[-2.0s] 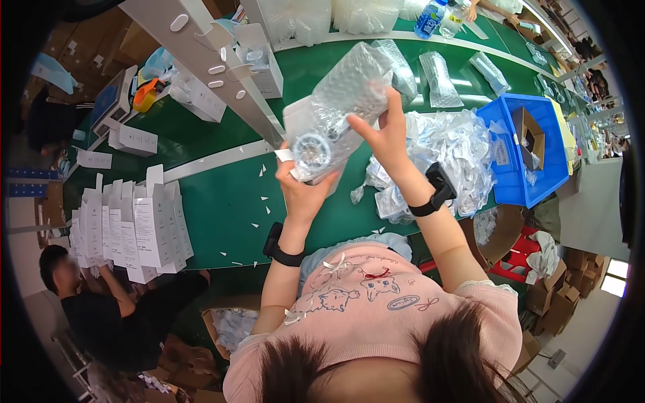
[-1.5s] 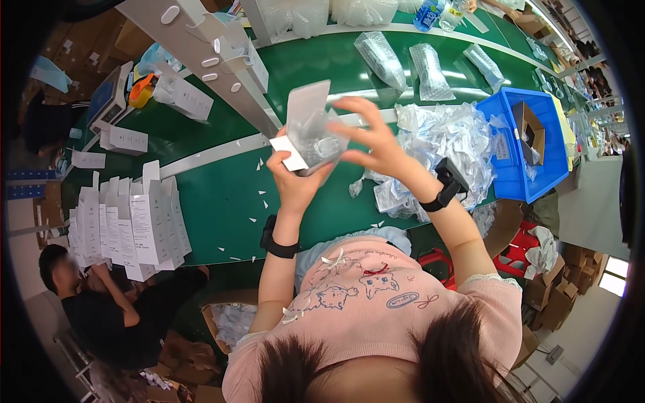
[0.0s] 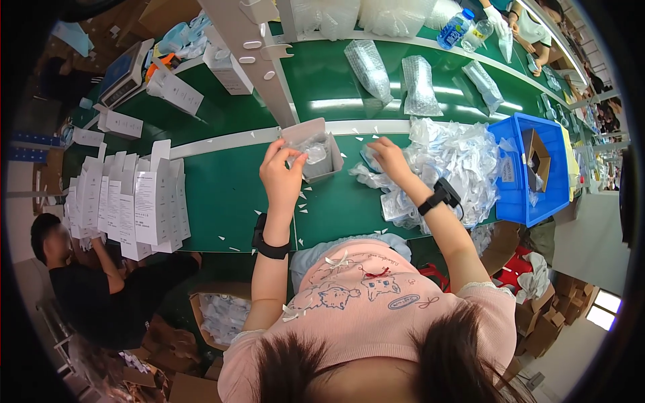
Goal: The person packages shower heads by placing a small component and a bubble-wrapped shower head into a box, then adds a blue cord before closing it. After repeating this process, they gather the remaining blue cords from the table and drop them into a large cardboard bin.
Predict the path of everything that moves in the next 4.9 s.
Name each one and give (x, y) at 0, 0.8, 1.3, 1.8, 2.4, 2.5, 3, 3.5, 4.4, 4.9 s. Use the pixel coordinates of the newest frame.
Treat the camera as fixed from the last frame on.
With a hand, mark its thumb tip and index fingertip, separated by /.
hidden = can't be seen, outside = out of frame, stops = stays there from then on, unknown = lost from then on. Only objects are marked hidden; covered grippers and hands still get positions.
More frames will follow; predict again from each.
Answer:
white cardboard box: (313, 154) (300, 146) (302, 148) (276, 155) (183, 104) (182, 98) (137, 137) stops
small bagged cord: (371, 158) (310, 161) (311, 157) (291, 162) (202, 105) (202, 98) (168, 116) (168, 116) hidden hidden
white cardboard box: hidden hidden hidden hidden hidden hidden hidden hidden (265, 189) (263, 206)
bubble-wrapped shower head: (369, 71) (369, 71) (369, 71) (369, 71) (369, 71) (369, 71) (314, 94) (318, 112) (310, 211) (305, 210)
bubble-wrapped shower head: (419, 87) (419, 87) (419, 87) (419, 87) (419, 87) (419, 87) (348, 85) (358, 109) (341, 178) (341, 178)
left hand: (304, 156)/(294, 153) (296, 151)/(290, 150) (297, 153)/(289, 152) (268, 163)/(264, 165) (197, 115)/(191, 118) (203, 110)/(194, 111) (206, 145)/(187, 143) (262, 204)/(251, 195) (275, 212)/(253, 175) (272, 204)/(252, 164)
right hand: (373, 157)/(371, 147) (317, 176)/(315, 170) (325, 189)/(328, 174) (345, 147)/(340, 127) (308, 77)/(313, 52) (308, 84)/(305, 65) (338, 86)/(349, 67) (325, 93)/(339, 67) (327, 209)/(317, 190) (332, 212)/(328, 177)

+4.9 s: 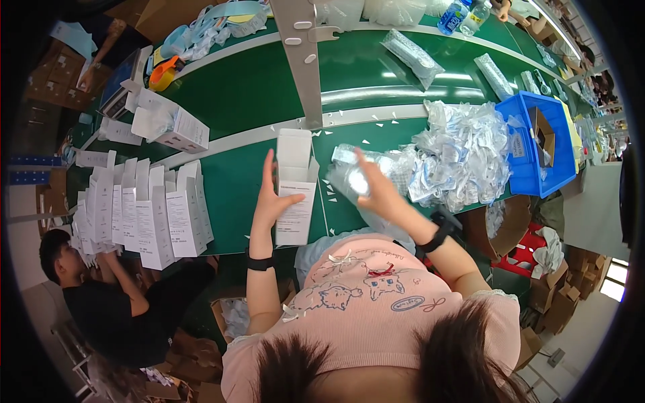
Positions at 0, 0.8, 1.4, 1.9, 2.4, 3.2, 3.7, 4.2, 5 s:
white cardboard box: (294, 196) (318, 163) (301, 165) (299, 166) (299, 160) (283, 170) (287, 180) (282, 179) (266, 176)
bubble-wrapped shower head: (361, 187) (362, 162) (313, 159) (309, 163) (306, 164) (298, 167) (230, 195) (276, 186) (391, 118)
bubble-wrapped shower head: (412, 57) (412, 57) (412, 57) (412, 57) (412, 57) (412, 57) (412, 57) (309, 47) hidden
small bagged cord: hidden hidden (440, 113) (441, 99) (371, 184) hidden hidden (373, 185) (373, 185)
left hand: (304, 194)/(279, 155) (338, 187)/(307, 174) (321, 189)/(290, 176) (316, 186)/(301, 163) (307, 175)/(295, 154) (291, 186)/(282, 176) (213, 219)/(184, 199) (202, 168)/(200, 137) (310, 159)/(305, 132)
right hand: (363, 197)/(357, 162) (356, 179)/(348, 155) (444, 113)/(449, 106) (450, 95)/(450, 92) (362, 172)/(352, 134) (302, 197)/(292, 152) (299, 203)/(282, 154) (320, 69)/(319, 53) (425, 101)/(393, 61)

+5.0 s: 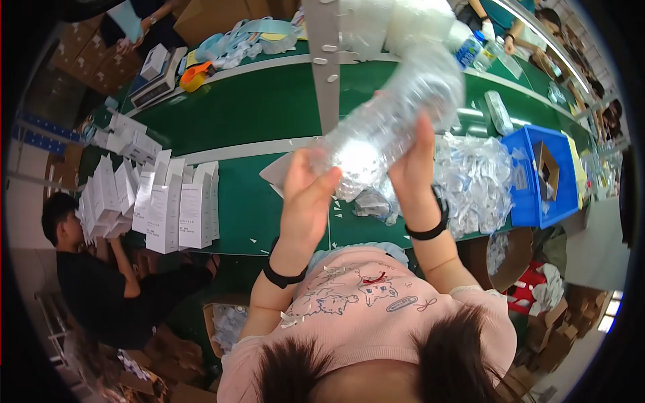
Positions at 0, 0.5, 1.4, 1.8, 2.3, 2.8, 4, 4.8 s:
white cardboard box: (280, 175) (280, 175) (280, 175) (280, 175) (280, 175) (280, 175) (305, 168) (272, 160)
bubble-wrapped shower head: (391, 123) (377, 152) (364, 145) (342, 137) (323, 128) (369, 171) (307, 175) (280, 168)
bubble-wrapped shower head: (473, 97) (473, 97) (473, 97) (473, 97) (392, 120) (392, 129) stops
small bagged cord: (375, 205) hidden hidden hidden hidden hidden hidden (325, 181)
left hand: (324, 160)/(322, 139) (350, 200)/(342, 154) (361, 179)/(343, 143) (341, 171)/(329, 133) (326, 161)/(311, 129) (355, 201)/(355, 178) (327, 198)/(297, 189) (280, 183)/(271, 170)
right hand: (425, 119)/(403, 87) (400, 137)/(374, 107) (376, 148)/(369, 110) (398, 93)/(382, 78) (393, 123)/(390, 102) (370, 194)/(355, 186) (318, 189)/(312, 167) (327, 188)/(327, 178)

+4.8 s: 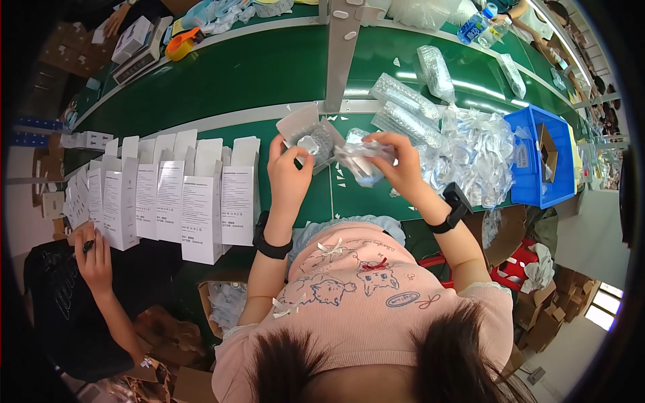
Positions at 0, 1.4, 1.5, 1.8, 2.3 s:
white cardboard box: (310, 138) (306, 139) (307, 138) (304, 137) (296, 118)
small bagged cord: (361, 157) (316, 147) (317, 146) (315, 141) (307, 127)
left hand: (314, 160)/(305, 147) (302, 141)/(297, 140) (303, 141)/(298, 140) (302, 145)/(294, 138) (271, 205)/(266, 170)
right hand: (370, 167)/(373, 158) (323, 167)/(331, 151) (322, 165)/(331, 150) (330, 178)/(325, 161) (304, 151)/(307, 100)

